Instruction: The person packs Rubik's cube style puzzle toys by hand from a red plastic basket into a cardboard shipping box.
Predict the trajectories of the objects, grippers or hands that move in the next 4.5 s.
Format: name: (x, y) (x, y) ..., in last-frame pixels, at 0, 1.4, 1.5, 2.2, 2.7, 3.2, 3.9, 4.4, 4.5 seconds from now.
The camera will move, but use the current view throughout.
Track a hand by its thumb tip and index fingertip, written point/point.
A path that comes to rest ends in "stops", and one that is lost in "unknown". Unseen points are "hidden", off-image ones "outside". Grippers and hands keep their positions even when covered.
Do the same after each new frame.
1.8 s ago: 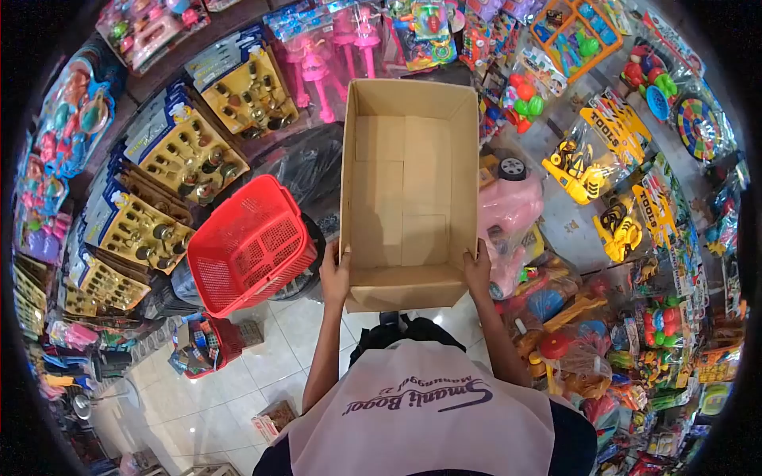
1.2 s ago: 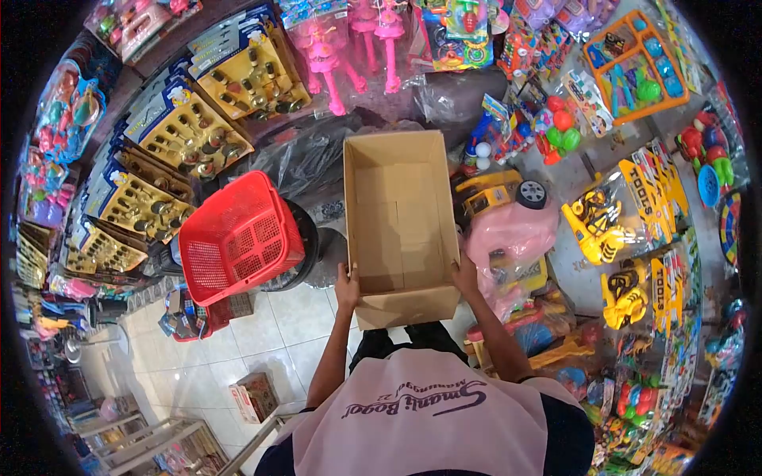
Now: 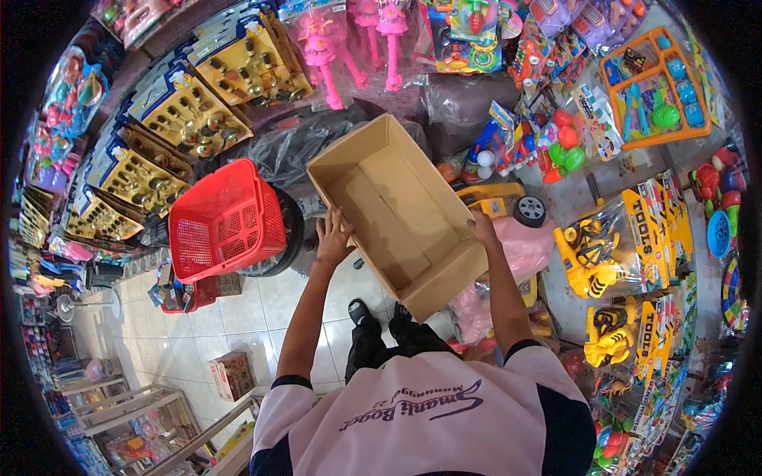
large open cardboard box: (399, 214) (389, 198) (389, 199) (364, 190) stops
empty red plastic basket: (226, 221) (226, 221) (226, 221) (226, 221) (226, 221) (228, 221) (194, 261) (184, 351) (189, 365)
left hand: (353, 249)/(352, 229) (356, 265)/(349, 252) (357, 268)/(350, 253) (335, 331)/(332, 336) (262, 316)/(266, 316) (173, 269)/(177, 263) (173, 325)/(167, 321) (189, 403)/(187, 404) (194, 413)/(195, 413)
right hand: (467, 222)/(468, 211) (442, 244)/(440, 235) (442, 244)/(441, 233) (422, 315)/(425, 316) (319, 303)/(324, 303) (261, 226)/(268, 218) (210, 237)/(210, 226) (175, 334)/(172, 323) (180, 346)/(175, 338)

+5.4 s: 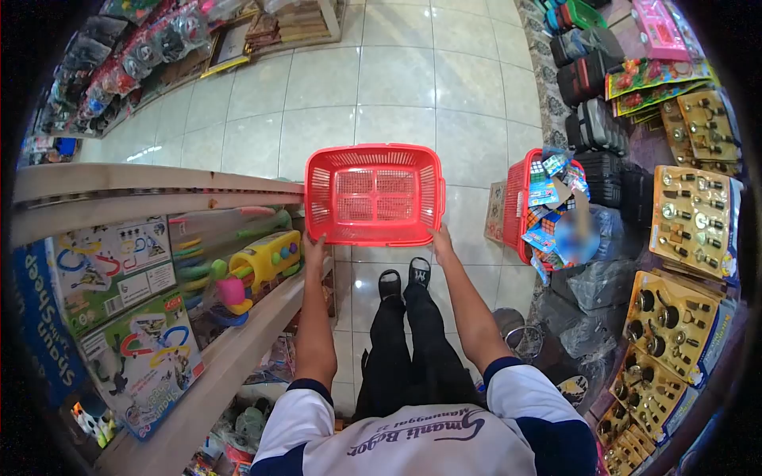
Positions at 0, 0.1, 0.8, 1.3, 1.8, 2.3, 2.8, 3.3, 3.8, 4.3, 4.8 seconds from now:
empty red plastic basket: (374, 195) (445, 201) stops
red basket filled with puzzle cubes: (544, 209) (544, 209) (544, 209) (544, 209) (544, 209) (558, 211) (570, 228) (598, 293) (598, 387) (580, 427) (571, 420)
left hand: (325, 233)/(310, 228) (334, 247)/(318, 240) (356, 332)/(354, 332) (426, 295)/(420, 292) (505, 248)/(488, 246) (544, 195)/(539, 202) (564, 207)/(556, 218) (620, 255)/(607, 262) (644, 365)/(633, 363) (619, 412)/(608, 406) (600, 417)/(592, 410)
right hand: (428, 228)/(432, 220) (434, 245)/(440, 237) (474, 352)/(471, 352) (537, 339)/(526, 334) (604, 271)/(593, 267) (593, 228)/(586, 225) (596, 255)/(590, 253) (593, 347)/(595, 337) (567, 429)/(570, 421) (554, 467)/(560, 455) (549, 461)/(552, 450)

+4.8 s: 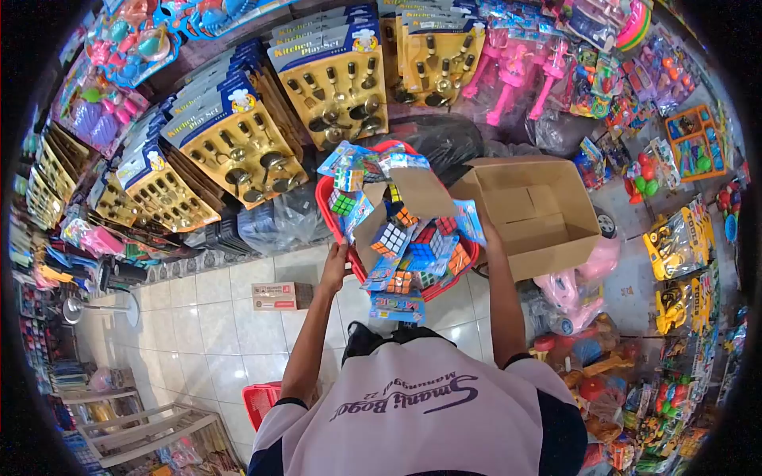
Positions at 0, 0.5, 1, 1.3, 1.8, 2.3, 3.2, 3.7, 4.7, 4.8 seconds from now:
wrapped white puzzle cube with label: (342, 205) (342, 205) (342, 205) (342, 205) (365, 269) (346, 255) (303, 231) (305, 231) (289, 210) (289, 205)
bagged puzzle cube with blue header card: (356, 215) (356, 215) (356, 215) (356, 215) (356, 215) (356, 215) (356, 215) (362, 260) (373, 260) (373, 260)
left hand: (345, 238)/(350, 242) (381, 277)/(372, 283) (383, 283)/(376, 272) (396, 285)/(389, 275) (375, 271)/(369, 253) (337, 251)/(333, 242) (318, 226)/(317, 207) (302, 223)/(319, 219) (293, 206)/(303, 199) (294, 201)/(301, 192)
right hand: (478, 207)/(461, 208) (488, 249)/(483, 240) (498, 260)/(482, 257) (503, 253)/(494, 247) (484, 284)/(486, 283) (360, 266)/(364, 233) (334, 229)/(338, 209) (363, 255)/(364, 237) (351, 194)/(355, 178) (348, 193)/(354, 177)

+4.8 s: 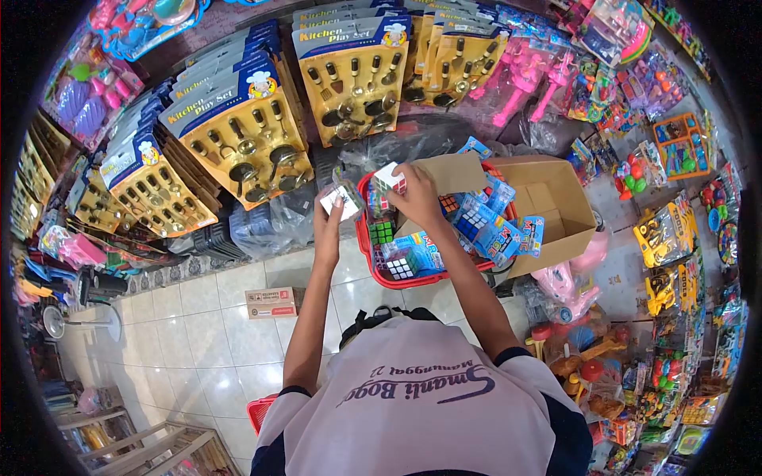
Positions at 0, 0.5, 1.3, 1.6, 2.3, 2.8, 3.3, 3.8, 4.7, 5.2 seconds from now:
wrapped white puzzle cube with label: (341, 203) (353, 207) (334, 214) (328, 216) (472, 209) (551, 191) (566, 171) (556, 157) (588, 172) (573, 179)
wrapped white puzzle cube, green face: (389, 178) (368, 179) (341, 192) (341, 189) (469, 179) (529, 174) (537, 164) (521, 158) (553, 164) (531, 179)
puzzle cube with blue patterned face: hidden hidden (375, 203) (378, 187) (522, 188) (577, 185) (525, 219) (508, 242) stops
left hand: (334, 199)/(336, 190) (348, 213)/(356, 180) (328, 217)/(332, 195) (318, 222)/(319, 196) (453, 214)/(453, 181) (538, 195)/(511, 180) (554, 173)/(533, 166) (537, 163)/(524, 160) (576, 182)/(558, 166) (556, 198)/(542, 175)
right hand: (391, 191)/(399, 175) (382, 181)/(383, 166) (381, 209)/(379, 199) (381, 200)/(381, 183) (546, 186)/(531, 175) (582, 183)/(575, 174) (530, 215)/(523, 210) (510, 238)/(502, 231) (563, 172)/(543, 169) (552, 193)/(540, 184)

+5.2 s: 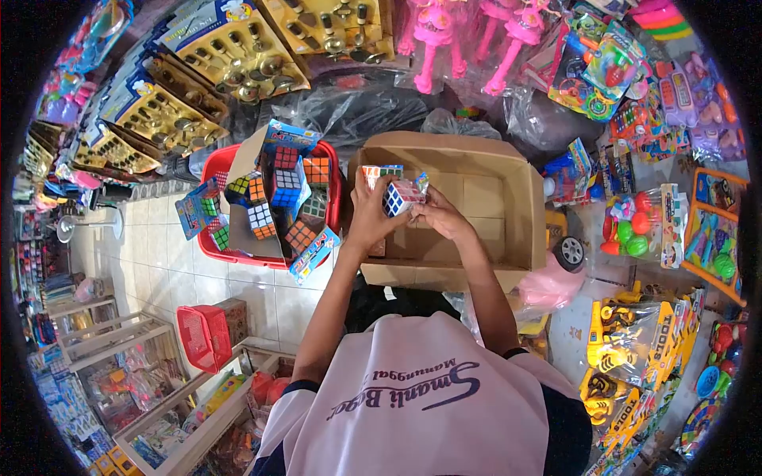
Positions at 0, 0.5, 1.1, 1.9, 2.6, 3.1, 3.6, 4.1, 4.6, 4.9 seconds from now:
wrapped white puzzle cube with label: (401, 198) (403, 218) (382, 230) stops
wrapped white puzzle cube, green face: (381, 176) (367, 183) (365, 184) (367, 190) (407, 222) (395, 248) stops
left hand: (409, 215)/(392, 175) (380, 205)/(377, 183) (373, 201)/(369, 182) (373, 207)/(374, 192) (381, 229)/(370, 205) (366, 221)/(353, 205) (366, 216)/(355, 202) (345, 287)/(343, 277) (308, 316)/(308, 314) (279, 323)/(280, 318)
right hand: (416, 205)/(410, 185) (404, 223)/(413, 211) (388, 220)/(386, 214) (394, 220)/(397, 204) (411, 224)/(415, 211) (394, 251)/(399, 234) (394, 249)/(398, 236) (421, 289)/(420, 291) (379, 313)/(386, 312) (323, 317)/(329, 311)

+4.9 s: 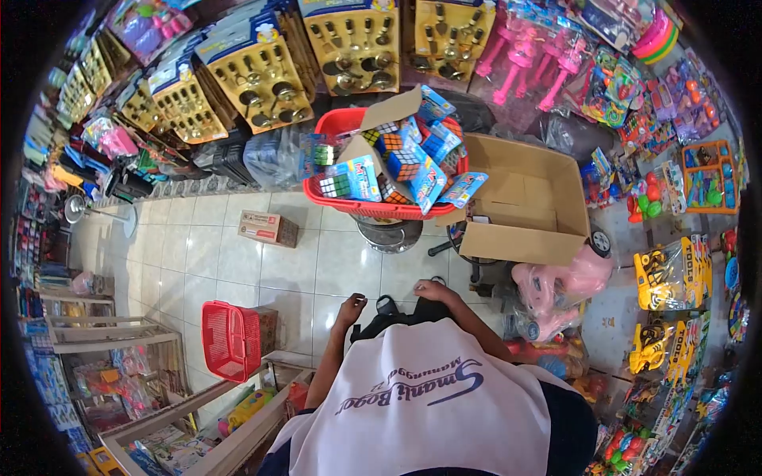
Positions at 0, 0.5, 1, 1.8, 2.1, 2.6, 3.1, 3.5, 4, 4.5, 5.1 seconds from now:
black puzzle cube, yellow and orange faces: (450, 129) (450, 129) (453, 131) (443, 120) (440, 123) (424, 117) (440, 131) (494, 146) (504, 140) (486, 160) (480, 159)
white puzzle cube, orange and green faces: (447, 160) (447, 160) (447, 160) (447, 160) (449, 161) (444, 153) (484, 156) (526, 165) (497, 184) (481, 199) (467, 218)
left hand: (365, 299)/(363, 296) (363, 207)/(366, 202) (458, 142)/(462, 126) (455, 124)/(444, 106) (452, 124)/(436, 105) (435, 116)/(422, 102) (450, 132)/(438, 114) (502, 154)/(488, 133) (517, 141)/(497, 130) (494, 159)/(477, 149) (488, 155)/(474, 152)
right hand: (411, 294)/(414, 290) (433, 213)/(424, 207) (462, 146)/(457, 121) (466, 121)/(463, 118) (460, 161)/(458, 140) (443, 158)/(448, 136) (492, 162)/(504, 138) (534, 168)/(524, 153) (499, 180)/(498, 173) (480, 194)/(478, 187) (463, 205)/(457, 198)

